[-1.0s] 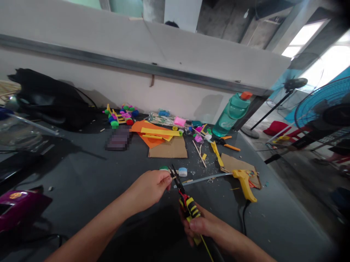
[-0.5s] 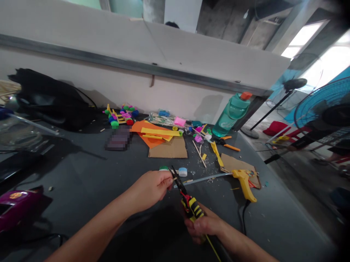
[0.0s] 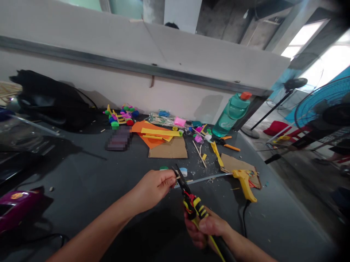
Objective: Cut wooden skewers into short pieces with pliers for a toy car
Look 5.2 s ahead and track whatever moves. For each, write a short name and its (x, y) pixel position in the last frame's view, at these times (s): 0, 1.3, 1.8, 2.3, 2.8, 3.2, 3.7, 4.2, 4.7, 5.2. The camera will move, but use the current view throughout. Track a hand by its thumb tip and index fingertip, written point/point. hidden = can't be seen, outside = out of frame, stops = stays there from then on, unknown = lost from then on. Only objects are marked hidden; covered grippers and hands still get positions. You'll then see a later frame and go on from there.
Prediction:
yellow and black cutting pliers: (195, 207) (213, 184) (198, 202) (194, 202) (191, 201) (191, 202) (192, 203) (192, 206) (191, 208) (191, 210)
wooden skewer: (177, 178) (178, 173) (174, 170) (173, 170) (174, 177) (174, 175) (172, 173) hidden hidden hidden
left hand: (176, 178)/(167, 191) (175, 172)/(177, 178) (172, 170)/(174, 179) (172, 171)/(175, 178) (181, 182)/(181, 181) (179, 181)/(176, 183) (174, 175)/(171, 189) (174, 176)/(170, 190) (174, 179)/(168, 192) (175, 180)/(168, 193)
right hand: (202, 228)/(186, 215) (222, 173)/(203, 184) (196, 221)/(192, 194) (192, 223)/(193, 195) (192, 220)/(193, 193) (193, 221)/(192, 194) (196, 223)/(194, 201) (195, 225)/(193, 206) (195, 227)/(194, 210) (194, 228)/(194, 211)

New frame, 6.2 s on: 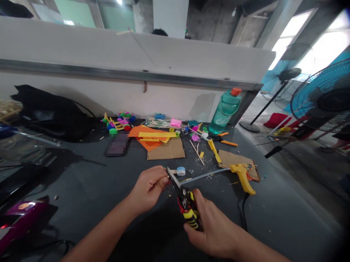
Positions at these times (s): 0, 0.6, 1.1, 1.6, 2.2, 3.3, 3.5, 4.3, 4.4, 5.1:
yellow and black cutting pliers: (187, 206) (188, 205) (202, 188) (205, 182) (197, 188) (193, 192) (194, 179) (195, 147) (192, 146) (198, 152)
wooden skewer: hidden hidden hidden (137, 160) (168, 140) (186, 156) (187, 155) (158, 140) (159, 140) (179, 147)
left hand: (170, 177)/(165, 191) (170, 177)/(165, 191) (163, 171)/(168, 183) (139, 160)/(142, 159) (154, 158)/(153, 154) (159, 159)/(163, 167) (163, 164)/(164, 171) (145, 156)/(148, 162) (145, 156)/(148, 162) (166, 174)/(165, 161)
right hand: (190, 224)/(189, 208) (191, 220)/(190, 206) (194, 198)/(194, 182) (199, 186)/(197, 183) (195, 205)/(189, 186) (191, 203)/(187, 197) unknown

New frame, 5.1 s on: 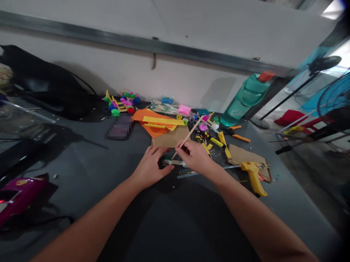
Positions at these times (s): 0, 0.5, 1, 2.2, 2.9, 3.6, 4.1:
wooden skewer: (188, 137) (183, 141) stops
left hand: (171, 165)/(170, 151) (170, 166)/(172, 155) (169, 166)/(172, 157) stops
right hand: (178, 149)/(176, 150) (175, 153)/(173, 156) (174, 155)/(172, 156) (173, 156)/(171, 159) stops

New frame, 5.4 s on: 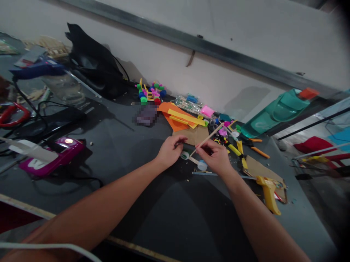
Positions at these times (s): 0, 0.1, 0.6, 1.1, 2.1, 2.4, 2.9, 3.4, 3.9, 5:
yellow and black cutting pliers: (230, 148) (230, 148) (230, 148) (230, 148) (230, 148) (230, 148) (230, 148) (230, 148) (230, 148) (245, 163)
wooden skewer: (207, 139) (207, 139) (208, 137) (208, 138) (201, 137) (203, 137) (211, 134) (227, 133) (194, 124) (201, 123)
left hand: (181, 146)/(189, 140) (182, 146)/(189, 140) (194, 152)/(197, 151) (194, 153)/(197, 151) (195, 152)/(197, 151) (196, 152)/(199, 152) (201, 154)/(203, 153) (205, 154)/(205, 155) (186, 138)/(188, 140) (190, 141)/(189, 143)
right hand: (197, 149)/(196, 150) (197, 149)/(196, 150) (197, 148)/(197, 151) (197, 148)/(197, 151) (202, 148)/(199, 143) (202, 146)/(197, 147) (208, 144)/(204, 145) (215, 144)/(212, 145) (313, 127)/(316, 117) (239, 168)/(230, 157)

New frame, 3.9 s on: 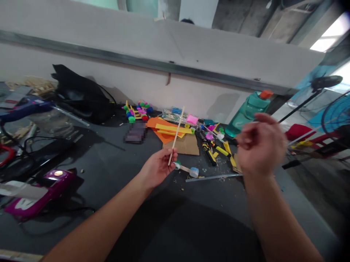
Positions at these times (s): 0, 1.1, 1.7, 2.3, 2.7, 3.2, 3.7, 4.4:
yellow and black cutting pliers: (213, 150) (226, 163) (205, 192) (204, 193) (204, 194) (203, 195) (206, 194) (207, 195)
wooden skewer: (176, 136) (182, 135) (192, 140) (198, 145) (197, 144) (198, 145) (201, 147) (202, 145)
left hand: (172, 150)/(174, 151) (175, 152)/(175, 154) (177, 157)/(179, 161) (176, 158)/(178, 160) (177, 157)/(178, 161) (177, 159)/(179, 163) (178, 158)/(181, 161) (180, 158)/(182, 161)
right hand: (257, 127)/(257, 120) (223, 168)/(215, 159) (210, 214)/(196, 187) (210, 212)/(197, 193) (209, 214)/(202, 199) (210, 214)/(199, 197) stops

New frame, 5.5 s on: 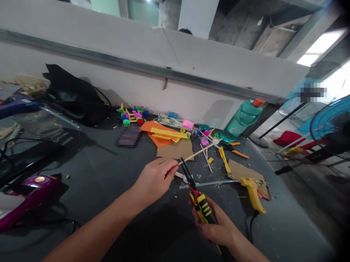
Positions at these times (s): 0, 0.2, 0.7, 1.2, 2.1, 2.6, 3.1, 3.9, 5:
wooden skewer: (199, 152) (200, 156) (201, 158) (200, 160) (201, 160) (202, 159) (202, 163) stops
left hand: (176, 167)/(178, 170) (176, 169)/(179, 173) (177, 170)/(178, 176) (177, 172)/(178, 177) (180, 173)/(180, 178) (179, 171)/(181, 177) (181, 174)/(182, 179) (178, 170)/(180, 176) (180, 175)/(179, 180)

